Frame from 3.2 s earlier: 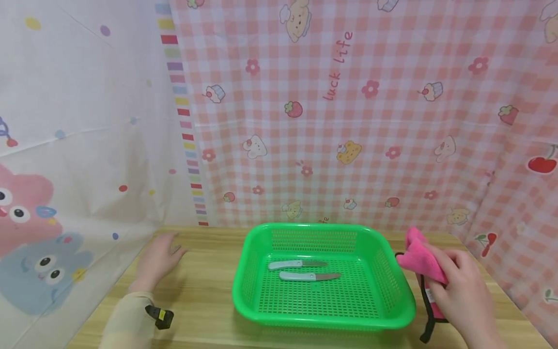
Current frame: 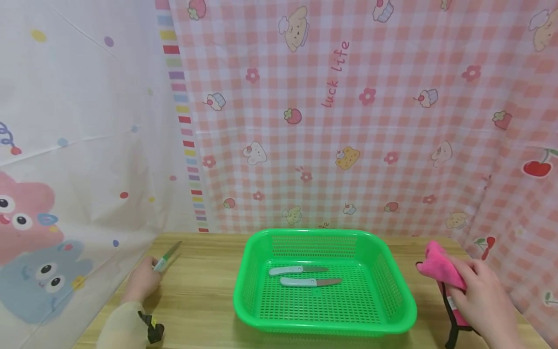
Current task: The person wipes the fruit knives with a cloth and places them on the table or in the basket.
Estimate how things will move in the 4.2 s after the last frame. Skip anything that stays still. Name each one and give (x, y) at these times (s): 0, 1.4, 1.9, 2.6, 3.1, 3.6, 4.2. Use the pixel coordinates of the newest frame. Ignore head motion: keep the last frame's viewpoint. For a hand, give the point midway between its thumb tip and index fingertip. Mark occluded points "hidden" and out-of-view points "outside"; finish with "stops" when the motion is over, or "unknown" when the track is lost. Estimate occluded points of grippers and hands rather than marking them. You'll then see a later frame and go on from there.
fruit knife with pale blue handle: (163, 261) (233, 228) (268, 236) (290, 260) (294, 261) (298, 258) (299, 258)
pink cloth with black trim: (441, 269) (390, 248) (342, 251) (312, 257) (314, 259) (324, 248) (346, 237)
left hand: (165, 263) (234, 227) (267, 236) (293, 250) (295, 254) stops
right hand: (439, 268) (387, 244) (344, 247) (313, 253) (314, 252) (324, 243) (346, 233)

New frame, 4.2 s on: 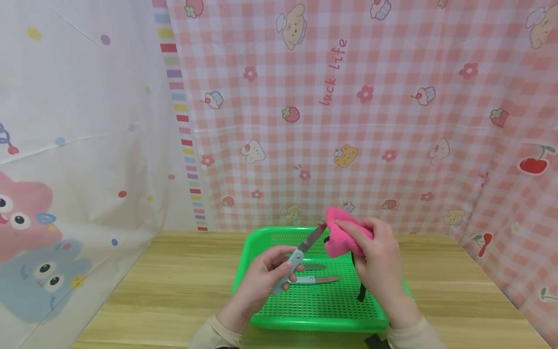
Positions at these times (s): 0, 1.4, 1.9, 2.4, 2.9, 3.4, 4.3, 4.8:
pink cloth with black trim: (344, 235) (320, 254) (319, 256) (324, 251) (337, 243) (343, 241) (355, 244) (327, 260)
right hand: (344, 231) (323, 249) (321, 252) (327, 246) (334, 239) (342, 236) (357, 241) (329, 253)

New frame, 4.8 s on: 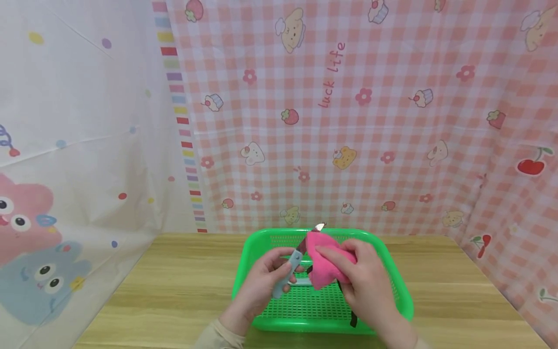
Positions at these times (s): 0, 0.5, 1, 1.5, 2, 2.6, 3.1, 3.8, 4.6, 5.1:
fruit knife with pale blue handle: (296, 259) (295, 263) (299, 263) (298, 263) (292, 261) (290, 253) (287, 243) (290, 243) (295, 250) (296, 251)
pink cloth with black trim: (326, 261) (316, 263) (327, 253) (344, 246) (356, 247) (357, 250) (355, 251) (343, 255) (328, 257) (345, 252)
left hand: (295, 255) (299, 256) (298, 258) (297, 259) (292, 257) (289, 252) (280, 242) (288, 242) (294, 248) (292, 248)
right hand: (328, 254) (317, 258) (328, 248) (344, 242) (356, 244) (357, 247) (355, 248) (343, 252) (327, 252) (344, 249)

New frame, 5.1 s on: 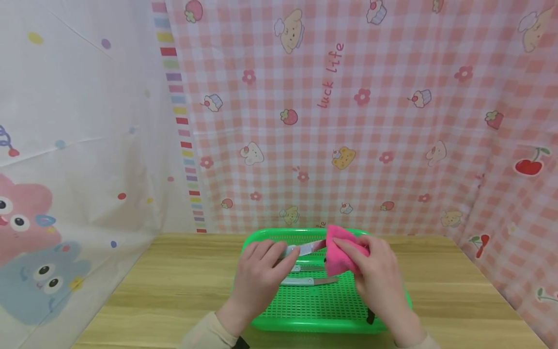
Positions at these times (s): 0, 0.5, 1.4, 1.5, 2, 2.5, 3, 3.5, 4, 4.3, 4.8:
pink cloth with black trim: (344, 252) (353, 252) (319, 262) (319, 262) (333, 256) (345, 251) (352, 247) (338, 253) (318, 259) (320, 258) (331, 253)
right hand: (342, 249) (353, 250) (318, 257) (319, 257) (331, 251) (345, 248) (354, 247) (340, 250) (318, 254) (320, 253) (332, 250)

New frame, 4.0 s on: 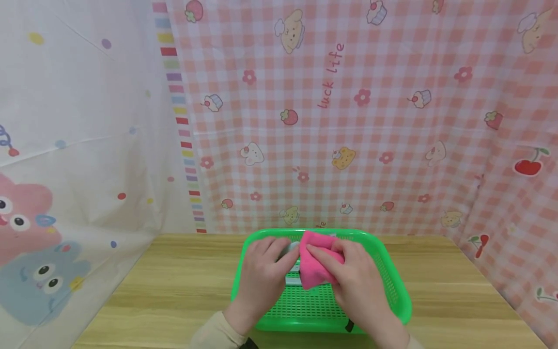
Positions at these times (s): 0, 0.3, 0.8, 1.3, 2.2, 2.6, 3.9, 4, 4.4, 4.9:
fruit knife with pale blue handle: (294, 246) (295, 247) (297, 247) (297, 248) (297, 244) (307, 243) (322, 267) (324, 271) (323, 281) (320, 291)
pink cloth with black trim: (318, 259) (320, 257) (332, 253) (345, 249) (384, 250) (414, 258) (435, 260) stops
left hand: (294, 245) (295, 245) (292, 245) (292, 246) (290, 244) (302, 242) (321, 264) (322, 268) (321, 278) (317, 290)
right hand: (319, 254) (321, 253) (332, 250) (346, 247) (383, 249) (412, 257) (431, 261) stops

